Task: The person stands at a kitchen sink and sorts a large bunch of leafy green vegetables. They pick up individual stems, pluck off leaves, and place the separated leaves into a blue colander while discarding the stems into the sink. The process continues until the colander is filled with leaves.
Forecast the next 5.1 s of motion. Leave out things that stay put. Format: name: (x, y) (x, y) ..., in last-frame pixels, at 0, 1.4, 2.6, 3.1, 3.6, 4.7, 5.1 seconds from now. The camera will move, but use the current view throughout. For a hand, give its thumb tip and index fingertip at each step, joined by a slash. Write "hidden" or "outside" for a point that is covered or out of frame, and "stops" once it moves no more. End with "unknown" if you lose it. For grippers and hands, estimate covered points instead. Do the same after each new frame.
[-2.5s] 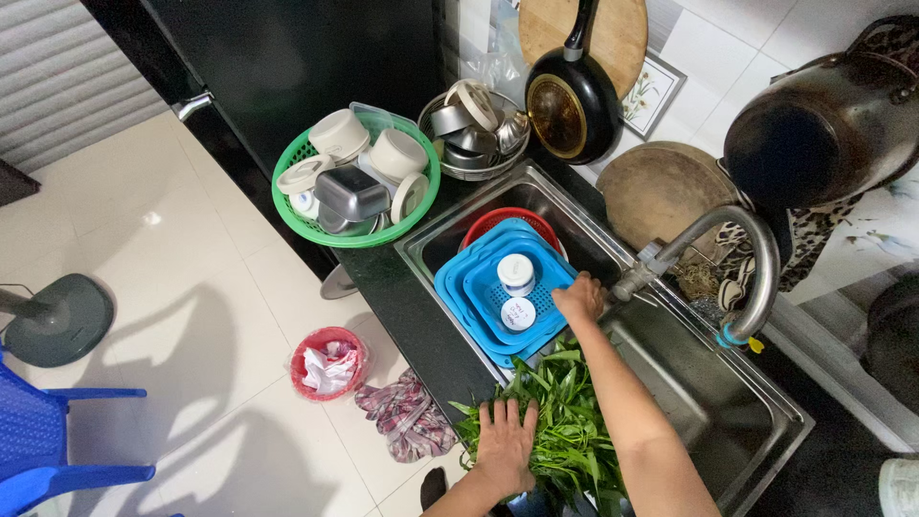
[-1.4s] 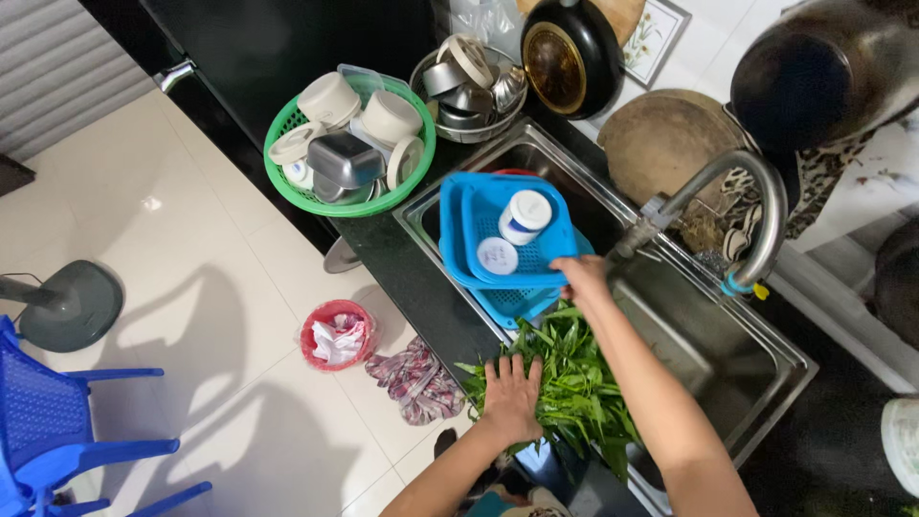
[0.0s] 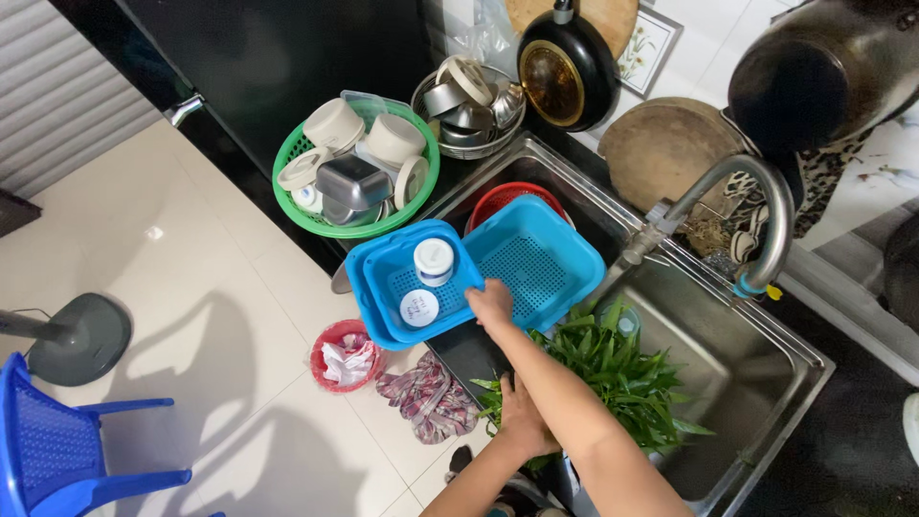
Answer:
stack of small blue baskets: (414, 283) (398, 260) stops
white jar with blue label: (434, 261) (412, 240) stops
round white container with handwritten lid: (419, 307) (402, 286) stops
light blue square colander: (534, 266) (523, 248) (763, 485) outside outside outside outside
large bunch of leafy greens: (592, 385) (575, 384) (575, 360) (594, 368) (590, 375) (552, 338) (554, 326)
left hand: (571, 441)/(559, 375) (544, 443)/(539, 365) (529, 415)/(524, 343) (541, 413)/(529, 342) (534, 414)/(514, 337) (495, 361)/(502, 338) (498, 350)/(510, 343)
right hand: (469, 289)/(474, 295) (576, 248)/(582, 245) outside outside outside outside outside

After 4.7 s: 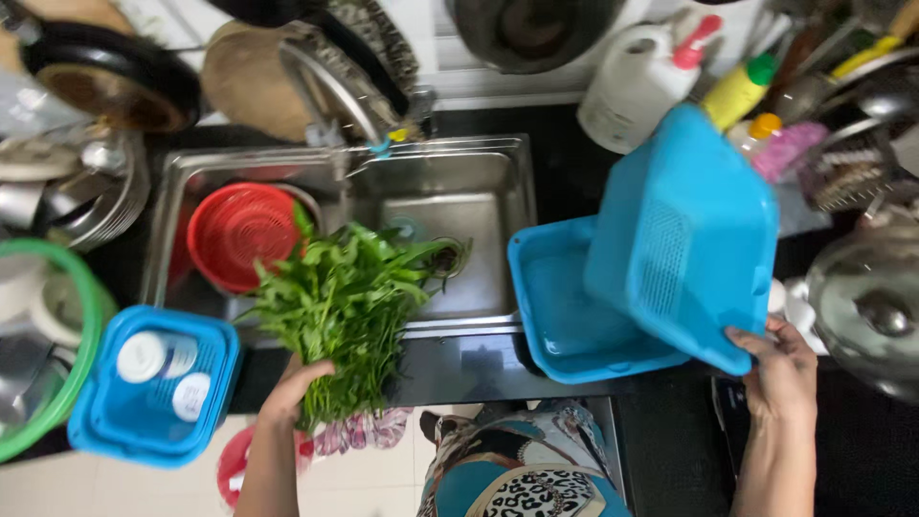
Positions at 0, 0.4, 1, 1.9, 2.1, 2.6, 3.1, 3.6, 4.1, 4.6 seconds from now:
light blue square colander: (686, 244) (719, 261) (766, 262) (734, 232) (723, 221) (569, 249) (553, 232) (552, 239) (548, 263) (548, 263)
solid blue square basin: (592, 302) (592, 302) (592, 302) (592, 303) (590, 303) (370, 370) (347, 375) (319, 430) stops
large bunch of leafy greens: (345, 309) (331, 302) (552, 235) (581, 276) (578, 276) (353, 335) (323, 344) (297, 400) stops
left hand: (329, 368)/(328, 339) (321, 359)/(333, 339) (534, 301)/(516, 273) (536, 337)/(517, 314) (531, 345)/(528, 331) (345, 430)/(346, 424) (319, 436)/(314, 427) (272, 475)/(257, 471) (332, 457)/(324, 453) (406, 406)/(402, 398)
right hand: (739, 332)/(753, 319) (754, 362)/(761, 355) (787, 374)/(794, 365) (781, 334)/(791, 322) (774, 320)/(787, 309) (642, 294)/(648, 276) (622, 271)/(630, 258) (607, 264)/(633, 228) (423, 415)/(411, 414) (395, 356)/(387, 362)

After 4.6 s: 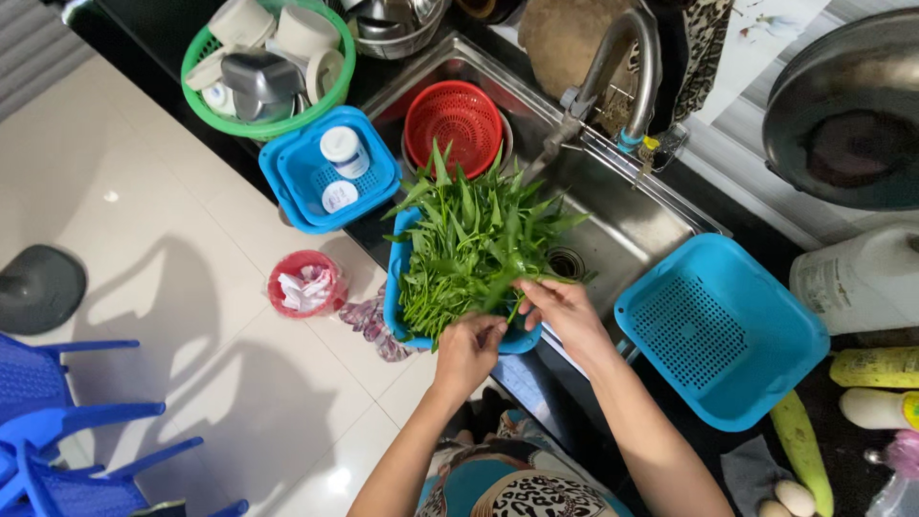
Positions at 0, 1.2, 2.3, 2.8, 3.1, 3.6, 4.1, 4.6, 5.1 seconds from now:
handful of leafy green stems: (505, 281) (599, 249) (564, 286) (598, 283) (636, 295) (666, 309) (661, 294) (648, 287) (662, 299)
left hand: (502, 326)/(503, 319) (543, 312)/(544, 317) (466, 297)/(463, 287) (533, 317)/(534, 316) (567, 324)/(567, 332) (589, 293)/(585, 308) (596, 308)/(586, 316) (594, 304)/(562, 269) (598, 324)/(548, 278)
right hand: (526, 287)/(514, 287) (596, 253)/(587, 263) (565, 306)/(550, 306) (569, 281)/(557, 282) (605, 290)/(595, 289) (636, 299)/(634, 295) (628, 289)/(623, 287) (621, 297)/(614, 297) (632, 302)/(628, 300)

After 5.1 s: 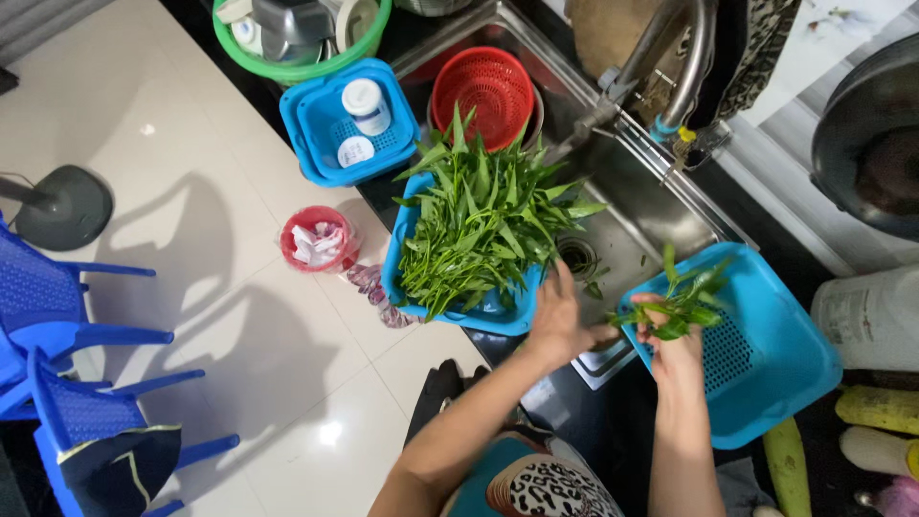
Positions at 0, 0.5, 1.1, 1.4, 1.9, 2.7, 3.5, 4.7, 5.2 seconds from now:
handful of leafy green stems: (678, 304) (650, 305) (626, 295) (666, 279) (679, 309) (658, 322) (631, 310) (598, 310) (579, 272)
left hand: (607, 321)/(561, 267) (433, 276)/(431, 272) (519, 266)/(515, 256) (575, 294)/(576, 285) (597, 270)/(600, 287) (458, 312)/(435, 309) (549, 331)/(556, 334) (480, 277)/(473, 267) (503, 304)/(509, 290)
right hand: (646, 303)/(642, 302) (620, 302)/(613, 299) (574, 281)/(566, 273) (619, 258)/(606, 263) (641, 296)/(630, 303) (617, 305)/(605, 314) (593, 301)/(584, 301) (550, 309)/(547, 304) (538, 270)/(535, 270)

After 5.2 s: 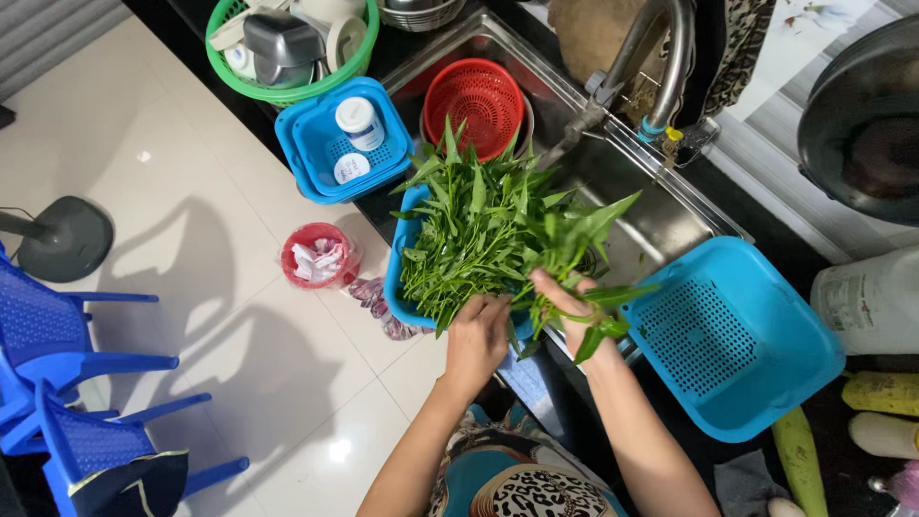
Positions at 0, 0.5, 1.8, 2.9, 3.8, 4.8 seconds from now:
handful of leafy green stems: (577, 276) (681, 319) (644, 296) (714, 307) (599, 279) (554, 291)
left hand: (503, 312)/(508, 297) (582, 294)/(576, 280) (558, 336)/(569, 320) (572, 319)/(568, 298) (528, 314)/(535, 296) (492, 314)/(500, 312)
right hand: (537, 276)/(534, 276) (637, 303)/(642, 302) (604, 300)/(596, 296) (669, 302)/(668, 302) (559, 281)/(559, 283) (526, 324)/(525, 316)

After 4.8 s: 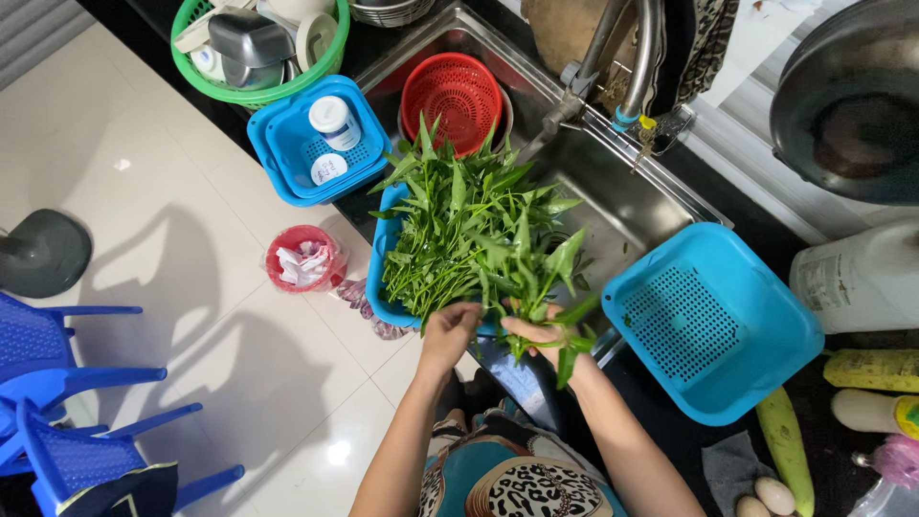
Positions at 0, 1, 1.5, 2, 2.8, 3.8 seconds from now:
handful of leafy green stems: (534, 287) (658, 284) (634, 283) (591, 272) (594, 280) (677, 279)
left hand: (474, 313)/(482, 311) (549, 288)/(561, 287) (557, 288)/(563, 280) (587, 302)/(588, 300) (438, 288)/(434, 284) (560, 294)/(570, 294)
right hand: (507, 321)/(507, 314) (612, 295)/(609, 288) (603, 307)/(599, 298) (566, 315)/(559, 300) (549, 312)/(552, 307) (617, 291)/(622, 289)

